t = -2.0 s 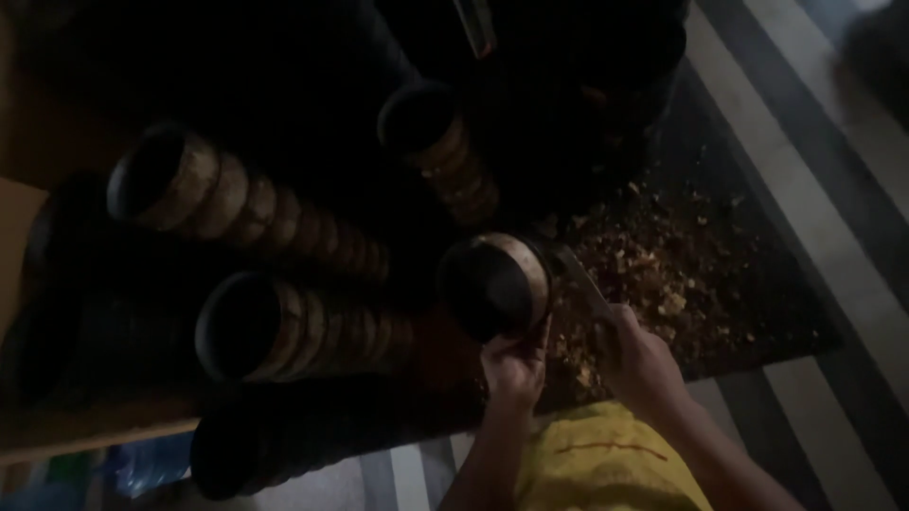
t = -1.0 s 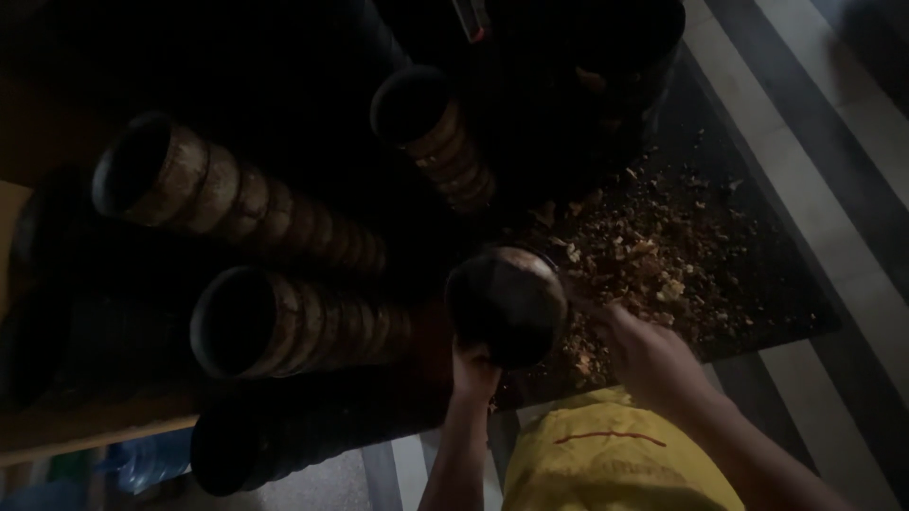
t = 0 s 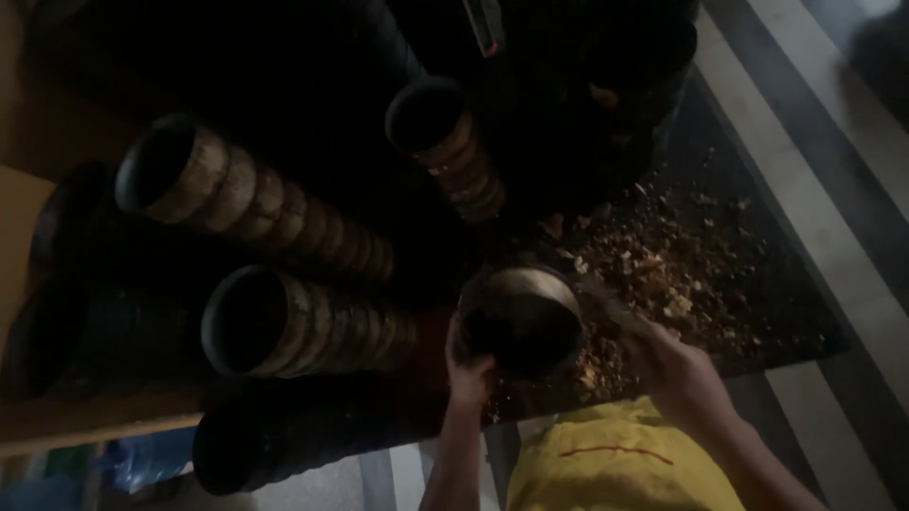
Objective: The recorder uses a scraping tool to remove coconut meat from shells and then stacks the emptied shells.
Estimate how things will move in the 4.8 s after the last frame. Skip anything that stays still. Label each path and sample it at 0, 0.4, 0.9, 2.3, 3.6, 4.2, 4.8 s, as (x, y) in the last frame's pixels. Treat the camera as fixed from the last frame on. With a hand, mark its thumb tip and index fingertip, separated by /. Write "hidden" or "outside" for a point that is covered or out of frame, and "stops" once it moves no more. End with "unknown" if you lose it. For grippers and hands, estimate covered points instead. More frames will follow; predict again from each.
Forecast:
round metal tin: (520, 319) (538, 308) (535, 319) (561, 304) (550, 295) (556, 299) (552, 319)
scraping knife: (608, 307) (600, 300) (593, 317) (607, 292) (597, 290) (593, 314) (594, 305)
left hand: (490, 354)/(470, 306) (502, 327)/(485, 291) (528, 334)/(510, 289) (540, 277)/(556, 260) (526, 300)/(534, 263) (549, 281)/(540, 264) (543, 300)/(532, 284)
right hand: (636, 352)/(625, 331) (632, 337)/(628, 327) (625, 347)/(620, 333) (619, 307)/(621, 307) (620, 318)/(619, 293) (604, 334)/(607, 327) (607, 334)/(601, 311)

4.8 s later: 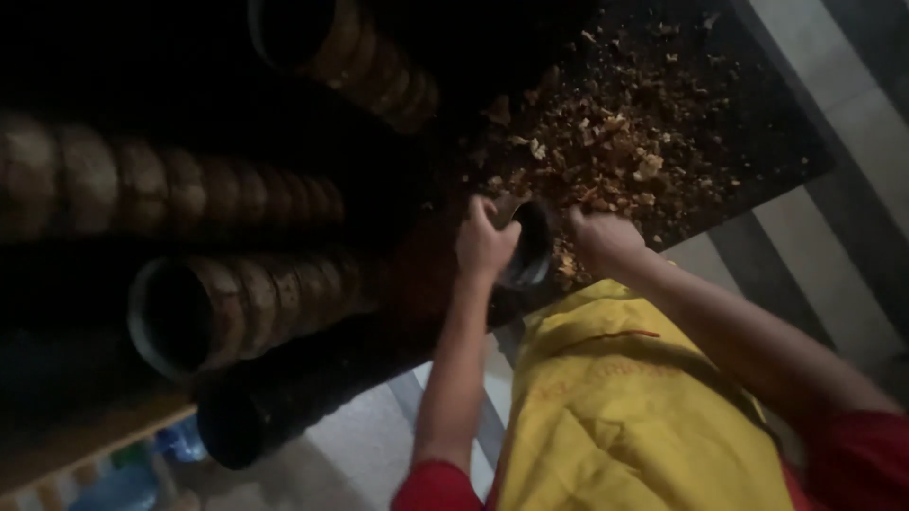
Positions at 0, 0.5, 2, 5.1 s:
round metal tin: (521, 241) (520, 224) (508, 199) (141, 324)
round metal tin: (300, 28) (300, 28) (300, 28) (469, 127)
scraping knife: (562, 216) (568, 213) (590, 162) (714, 217)
left hand: (508, 224)/(493, 210) (495, 233)/(494, 196) (510, 229)/(476, 215) (442, 144)/(390, 130)
right hand: (581, 243)/(571, 220) (587, 252)/(578, 225) (580, 191)/(572, 191) (716, 278)/(708, 257)

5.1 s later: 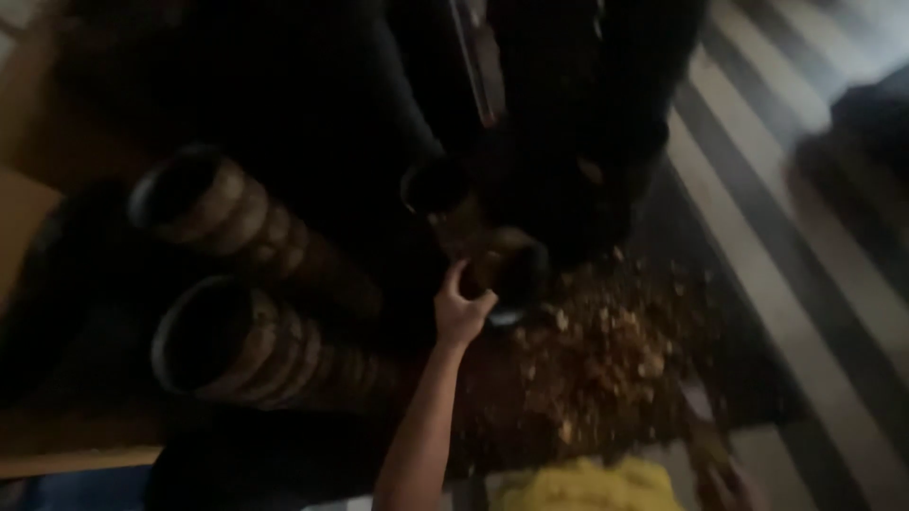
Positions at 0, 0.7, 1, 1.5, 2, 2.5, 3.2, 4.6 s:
round metal tin: (503, 274) (551, 371) (548, 384) (544, 394) (539, 375) (508, 373) (534, 364) (548, 373)
scraping knife: (699, 412) (589, 390) (589, 381) (586, 397) (581, 378) (584, 369) (568, 375) (571, 395)
left hand: (482, 281)/(446, 258) (535, 384)/(520, 340) (529, 386)/(531, 344) (521, 390)/(521, 352) (490, 372)/(468, 351) (467, 386)/(465, 372) (517, 356)/(515, 323) (523, 370)/(521, 351)
right hand: (699, 473)/(693, 450) (611, 422)/(604, 403) (615, 404)/(603, 396) (617, 412)/(615, 404) (610, 411)/(606, 407) (591, 408)/(583, 393) (599, 406)/(591, 373) (583, 426)/(586, 399)

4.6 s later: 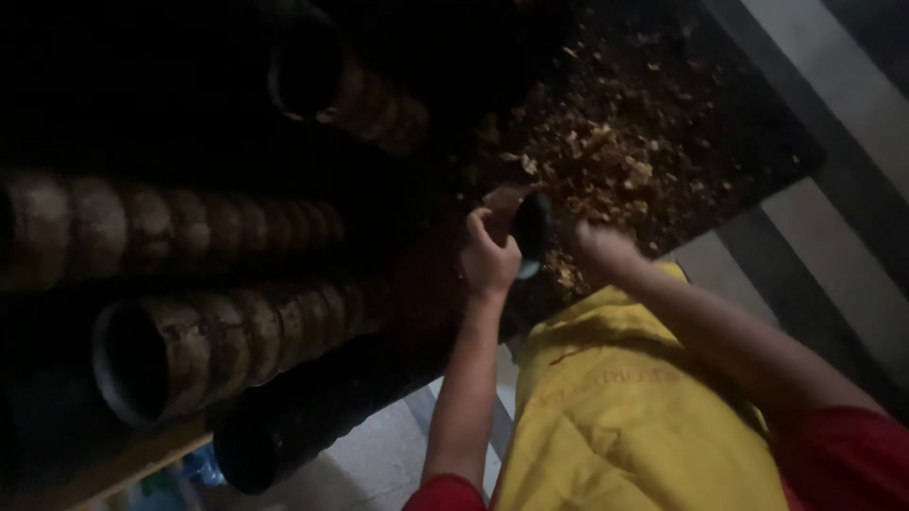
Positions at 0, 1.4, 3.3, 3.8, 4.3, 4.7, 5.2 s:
round metal tin: (517, 230) (507, 236) (445, 215) (131, 318) (189, 313) (191, 296) (254, 203)
scraping knife: (567, 231) (560, 224) (511, 226) (569, 193) (613, 167) (579, 201) hidden
tall stack of metal tins: (234, 339) (234, 339) (234, 339) (234, 339) (234, 339) (234, 339) (311, 246)
left hand: (501, 230)/(491, 213) (491, 235)/(481, 222) (433, 231)/(428, 205) (72, 408)/(64, 394) (135, 400)/(132, 391) (296, 399)/(317, 395) (419, 292)/(394, 288)
right hand: (584, 257)/(583, 230) (582, 237)/(578, 221) (561, 277)/(546, 250) unknown

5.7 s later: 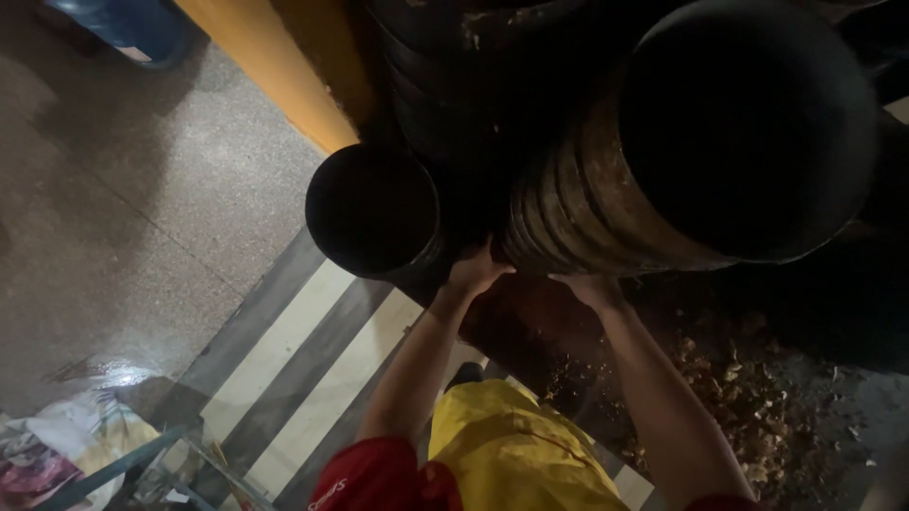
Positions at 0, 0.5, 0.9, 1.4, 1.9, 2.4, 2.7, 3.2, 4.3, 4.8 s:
round metal tin: (746, 135) (737, 138) (723, 130) (731, 126) (740, 112) (720, 96) (715, 97) (715, 98) (701, 87) (712, 92)
tall stack of metal tins: (646, 185) (642, 185) (638, 182) (647, 178) (658, 164) (655, 167) (648, 174) (652, 184) (658, 176) (668, 178)
left hand: (517, 267)/(493, 224) (527, 274)/(511, 219) (530, 272)/(504, 217) (530, 271)/(505, 223) (549, 263)/(526, 194) (556, 252)/(530, 174) (559, 251)/(525, 164) (566, 241)/(542, 167) (591, 208)/(560, 115) (600, 199)/(571, 114)
right hand: (550, 276)/(565, 245) (600, 253)/(569, 241) (565, 273)/(567, 240) (573, 275)/(578, 237) (587, 270)/(605, 217) (592, 265)/(620, 200) (598, 262)/(634, 190) (612, 259)/(651, 193) (646, 225)/(715, 137) (654, 211)/(735, 133)

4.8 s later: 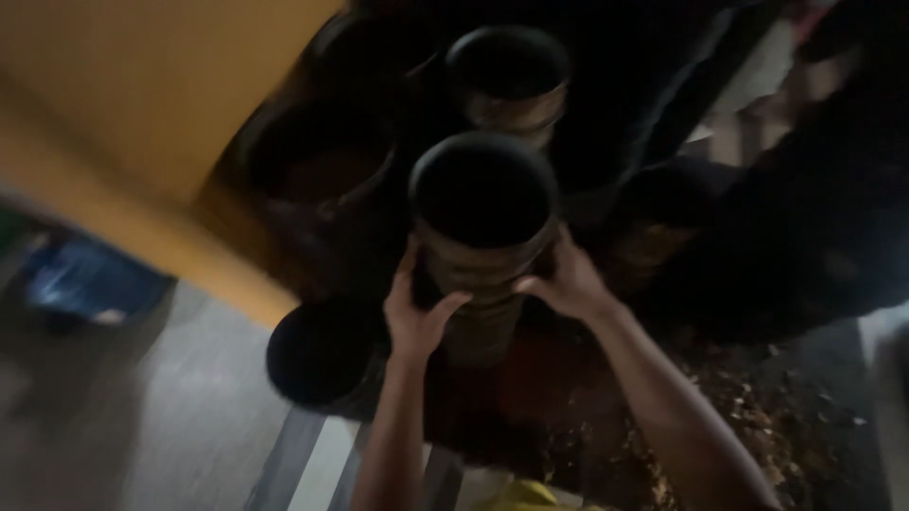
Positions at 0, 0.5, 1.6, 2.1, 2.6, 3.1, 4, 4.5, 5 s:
round metal tin: (484, 199) (473, 201) (502, 209) (486, 197) (494, 178) (494, 178) hidden hidden hidden
scraping knife: hidden hidden hidden hidden (618, 428) (588, 424) outside outside outside
tall stack of metal tins: (483, 263) (476, 262) (488, 272) (474, 264) (513, 295) stops
left hand: (467, 289)/(417, 238) (460, 289)/(412, 238) (444, 367)/(454, 365) (437, 358)/(443, 376) (390, 415)/(410, 406) (411, 416)/(424, 413) (419, 449)/(431, 452) (481, 395)/(485, 400) (438, 465)/(448, 471)
right hand: (514, 281)/(546, 204) (506, 277)/(536, 204) (525, 333)/(509, 343) (514, 334)/(502, 346) (624, 429)/(611, 423) (620, 446)/(615, 430) outside outside outside

